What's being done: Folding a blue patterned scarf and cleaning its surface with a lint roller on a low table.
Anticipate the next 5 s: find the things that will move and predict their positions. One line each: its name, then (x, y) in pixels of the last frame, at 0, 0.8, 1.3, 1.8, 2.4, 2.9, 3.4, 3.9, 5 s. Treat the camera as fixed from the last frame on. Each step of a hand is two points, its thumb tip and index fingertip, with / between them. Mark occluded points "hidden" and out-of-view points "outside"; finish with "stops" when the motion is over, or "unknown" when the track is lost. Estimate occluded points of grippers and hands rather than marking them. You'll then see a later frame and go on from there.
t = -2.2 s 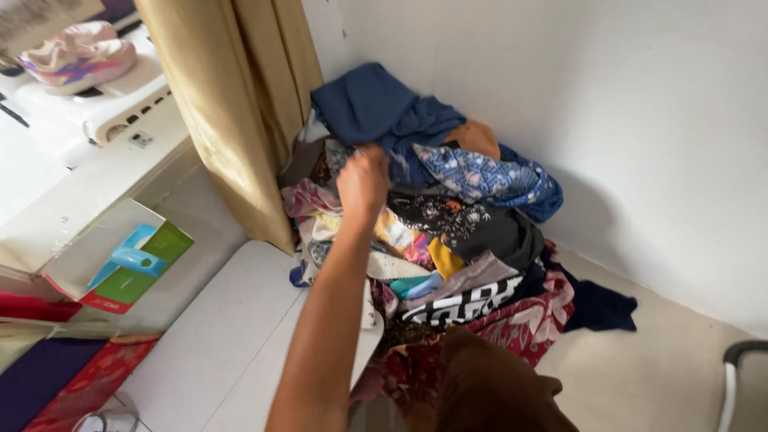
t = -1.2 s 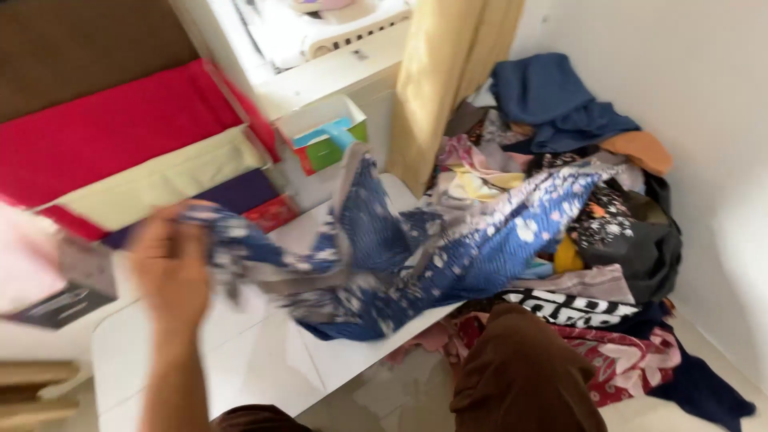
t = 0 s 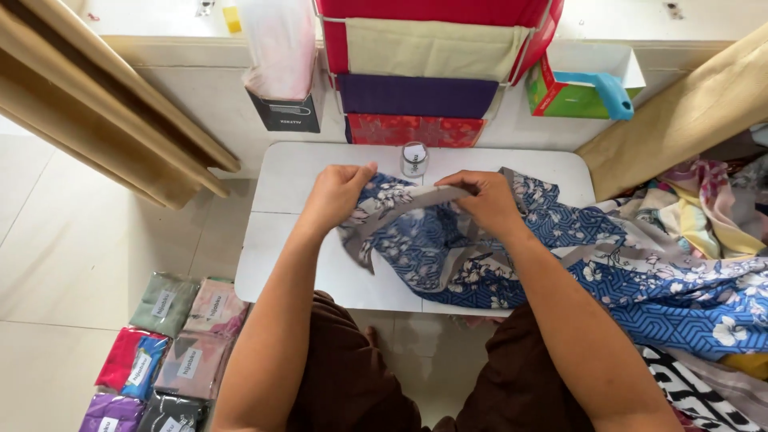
blue floral patterned scarf: (540, 252) (485, 246) (445, 241) (453, 260) (438, 240) (431, 248) (408, 228) (411, 233) (438, 252)
left hand: (372, 171)/(372, 191) (365, 156)/(356, 161) (253, 183)/(246, 173) (395, 204)/(407, 206) (343, 194)/(333, 149) (390, 173)/(392, 169) (123, 155)/(134, 160) (122, 182)/(130, 186) (415, 186)/(413, 199)
right hand: (455, 200)/(440, 186) (480, 196)/(480, 190) (481, 179)/(481, 175) (435, 233)/(435, 197) (476, 181)/(478, 164) (474, 226)/(470, 195) (562, 191)/(552, 170) (650, 206)/(651, 197) (553, 176)/(552, 186)

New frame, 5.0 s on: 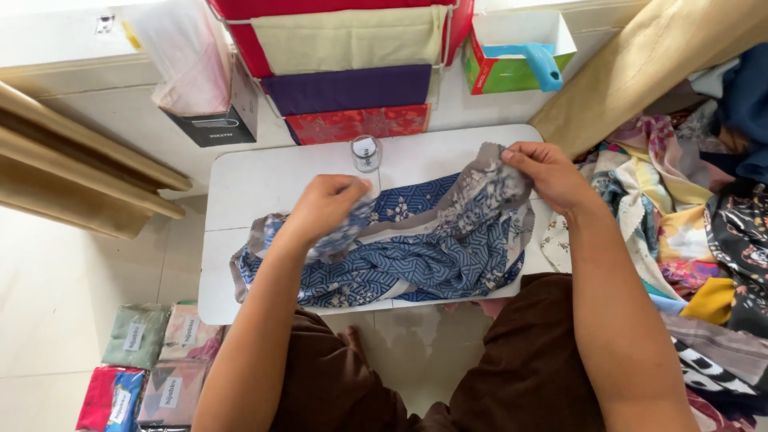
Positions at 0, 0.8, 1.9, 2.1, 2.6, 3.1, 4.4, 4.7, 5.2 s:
blue floral patterned scarf: (402, 246) (378, 257) (376, 228) (376, 229) (383, 243) (383, 253) stops
left hand: (366, 184)/(368, 197) (358, 217)/(390, 179) (269, 170)/(270, 171) (267, 166)/(267, 173) (284, 154)/(285, 163) (375, 181)/(381, 184) (356, 210)/(357, 165) (378, 204)/(368, 175) (368, 179)/(367, 161)
right hand: (504, 153)/(505, 163) (415, 204)/(413, 210) (463, 135)/(472, 150) (480, 126)/(476, 133) (478, 120)/(481, 121) (394, 180)/(393, 175) (375, 211)/(366, 176) (377, 193)/(374, 189) (370, 192)/(382, 172)

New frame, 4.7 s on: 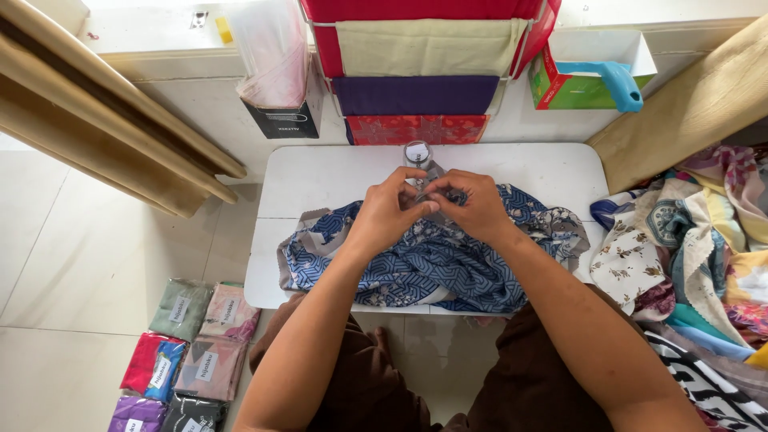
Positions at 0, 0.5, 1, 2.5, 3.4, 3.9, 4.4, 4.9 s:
blue floral patterned scarf: (430, 256) (429, 257) (431, 257) (450, 255) (439, 259) (461, 213) (442, 151) (440, 249)
left hand: (431, 208)/(423, 179) (424, 183)/(424, 165) (444, 203)/(459, 168) (489, 192)/(490, 187) (465, 218)/(461, 211) (319, 157)/(301, 144) outside/(54, 45) (375, 188)/(346, 78)
right hand: (429, 198)/(427, 193) (424, 195)/(438, 177) (474, 187)/(471, 182) (493, 204)/(496, 183) (590, 159)/(590, 157) (754, 144)/outside outside (532, 141)/(527, 129)

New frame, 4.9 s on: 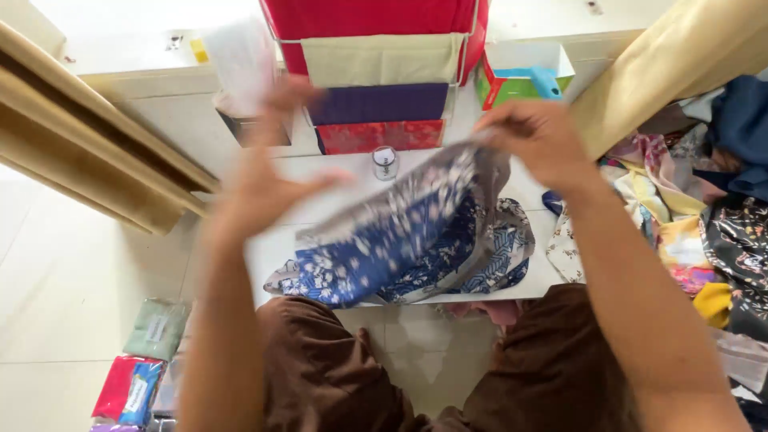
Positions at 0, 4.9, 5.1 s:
blue floral patterned scarf: (408, 240) (373, 235) (361, 237)
left hand: (342, 183)/(309, 83) (82, 175)/(87, 167) (95, 160)/(107, 153)
right hand: (482, 137)/(476, 126) (473, 203)/(465, 174) (433, 212)/(424, 184)

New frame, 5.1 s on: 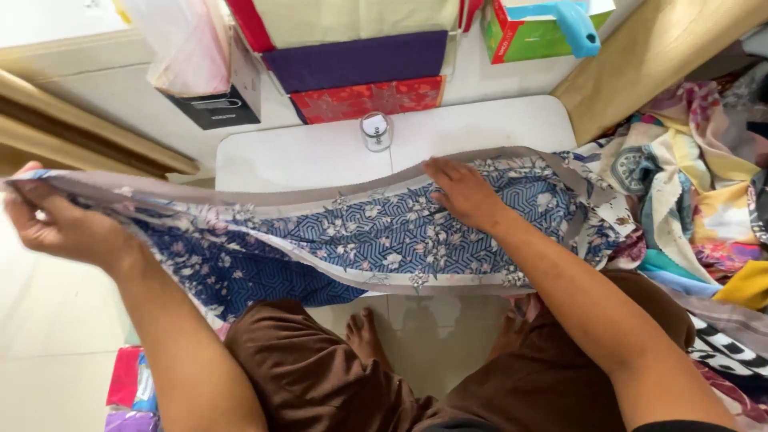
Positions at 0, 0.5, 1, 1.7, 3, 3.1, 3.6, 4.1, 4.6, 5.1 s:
blue floral patterned scarf: (354, 234) (353, 244) (347, 250) (364, 237) (408, 238) (413, 238) (388, 207) (388, 219) (373, 227) (365, 231)
left hand: (22, 182)/(39, 169) (97, 149)/(114, 146) (95, 171)/(107, 174) (82, 169)/(102, 173) (426, 209)/(434, 203) (436, 196)/(438, 196) (320, 147)/(315, 153) (314, 204)/(313, 209) (305, 231)/(299, 229) (303, 231)/(296, 227)
right hand: (437, 193)/(425, 162) (440, 187)/(435, 178) (457, 245)/(458, 243) (454, 278)/(443, 271) (460, 179)/(453, 164) (451, 177)/(444, 165) (483, 151)/(474, 138) (471, 177)/(463, 168) (465, 191)/(456, 190) (454, 230)/(444, 220)

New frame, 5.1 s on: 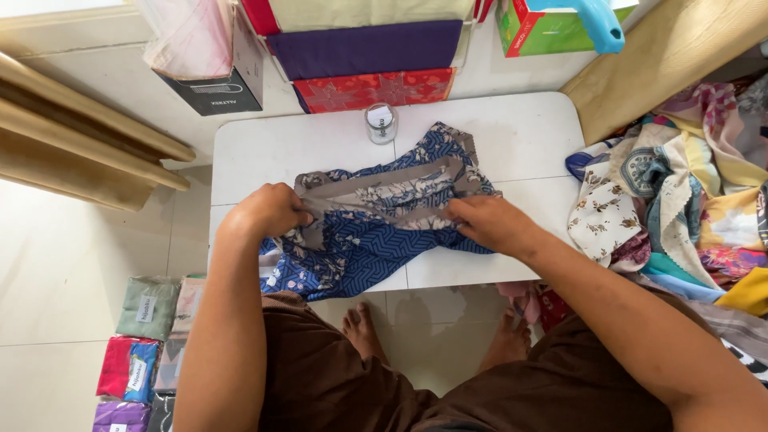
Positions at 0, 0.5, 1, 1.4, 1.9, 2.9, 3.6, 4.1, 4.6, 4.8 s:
blue floral patterned scarf: (372, 222) (374, 222) (379, 218) (374, 218) (382, 218) (392, 207) stops
left hand: (308, 220)/(300, 215) (305, 223)/(296, 218) (313, 223)/(304, 219) (318, 223)/(309, 221) (317, 219)/(307, 218) (294, 186)/(293, 183) (292, 192)/(290, 192) (283, 184)/(281, 185) (299, 187)/(297, 189) (286, 187)/(284, 189)
right hand: (463, 224)/(453, 214) (479, 238)/(480, 226) (492, 172)/(491, 192) (450, 197)/(452, 179) (514, 216)/(506, 221) (553, 155)/(548, 142) (564, 139)/(564, 123) (574, 118)/(565, 119) (571, 105)/(556, 130) (544, 127)/(556, 126)

